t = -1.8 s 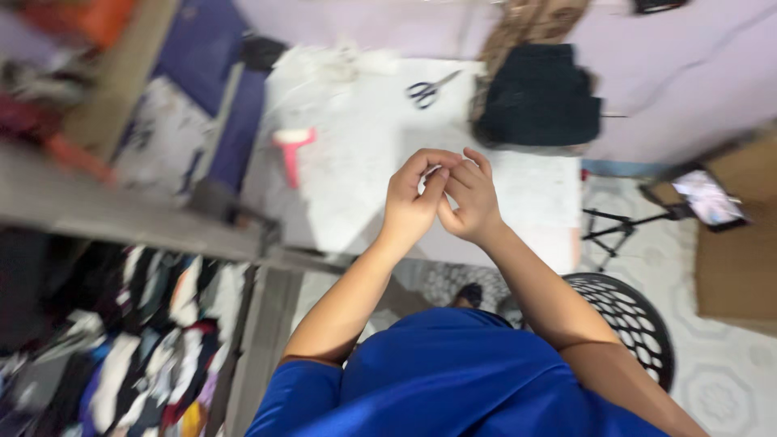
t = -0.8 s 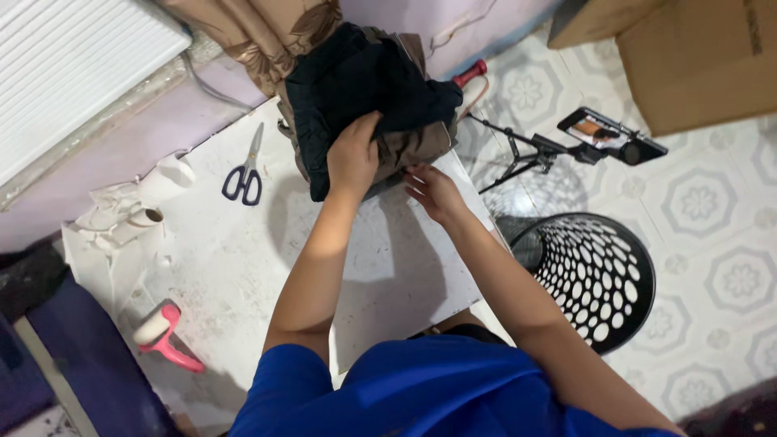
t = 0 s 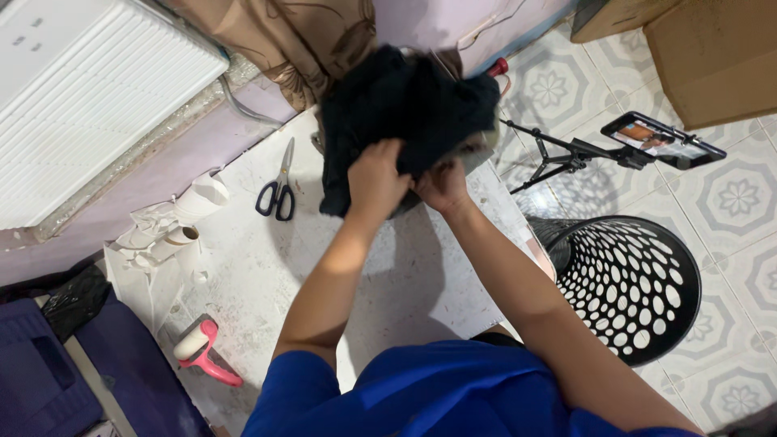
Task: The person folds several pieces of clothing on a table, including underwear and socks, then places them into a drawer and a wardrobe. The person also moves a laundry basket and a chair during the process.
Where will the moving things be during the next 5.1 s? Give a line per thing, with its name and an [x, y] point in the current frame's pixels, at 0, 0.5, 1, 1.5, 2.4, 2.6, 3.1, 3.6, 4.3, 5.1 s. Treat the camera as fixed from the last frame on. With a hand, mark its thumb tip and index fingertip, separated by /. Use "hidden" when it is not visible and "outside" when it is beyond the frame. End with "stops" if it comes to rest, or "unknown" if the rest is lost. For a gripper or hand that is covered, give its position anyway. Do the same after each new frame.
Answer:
stack of folded dark and khaki shorts: [403, 121] [401, 245] [343, 385] outside outside outside outside outside outside outside
left hand: [407, 176]/[401, 147] [416, 267]/[368, 220] outside/[319, 415] outside outside outside outside outside outside [376, 279]/[377, 274]
right hand: [445, 144]/[418, 140] [398, 207]/[370, 216] [321, 371]/[319, 395] outside outside outside outside outside outside [441, 297]/[440, 290]

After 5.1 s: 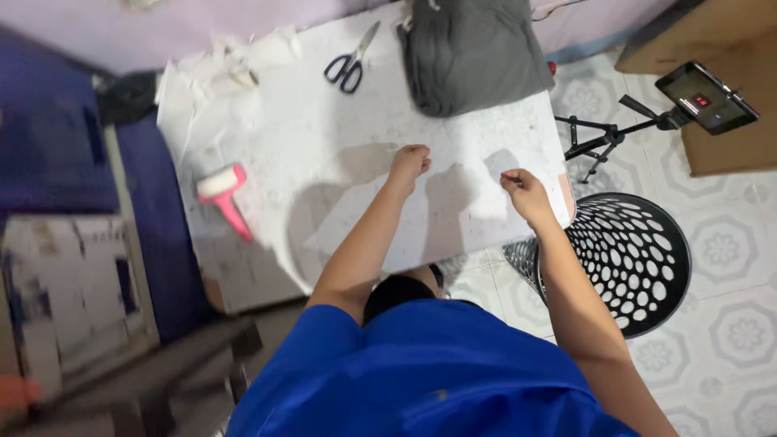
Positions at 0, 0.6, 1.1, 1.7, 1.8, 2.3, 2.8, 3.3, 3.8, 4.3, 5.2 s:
folded gray drawstring shorts: [474, 51] [480, 123] [421, 155] [273, 394] [260, 427] outside outside outside outside outside hidden
plain gray wardrobe door: [164, 382] [164, 382] [164, 382] [164, 382] [164, 382] [164, 382] [164, 382] [164, 382] [164, 382] [164, 382] [222, 240]
left hand: [428, 154]/[429, 154] [472, 162]/[469, 152] [364, 228]/[339, 199] outside outside outside outside outside outside outside outside
right hand: [502, 186]/[501, 182] [528, 126]/[510, 129] [408, 204]/[382, 177] outside outside outside outside outside outside [138, 411]/[138, 412] [294, 235]/[299, 213]

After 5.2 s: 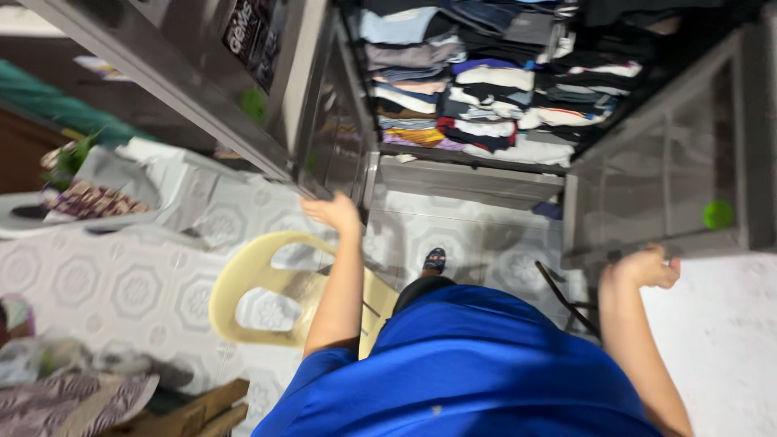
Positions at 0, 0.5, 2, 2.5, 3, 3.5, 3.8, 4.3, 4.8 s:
gray wardrobe door with stickers: [267, 91] [320, 35] [283, 192] stops
plain gray wardrobe door: [674, 170] [576, 47] [383, 201] stops
yellow plastic chair: [297, 297] [297, 297] [297, 297] [275, 282] [288, 289] [297, 259] [349, 235] [406, 223] [423, 189]
left hand: [337, 192]/[301, 198] [379, 162]/[348, 148] [376, 217]/[361, 203] [300, 273]/[288, 267] [248, 296]/[222, 298] [225, 282]/[222, 289] [305, 288]/[299, 283] [356, 268]/[351, 267] [577, 217]/[574, 209]
right hand: [657, 246]/[682, 256] [503, 175]/[540, 148] [384, 249]/[384, 212] [375, 339]/[371, 315] [358, 370]/[356, 350] [365, 346]/[365, 326] [384, 327]/[385, 308] [476, 292]/[479, 275] [600, 222]/[610, 209]

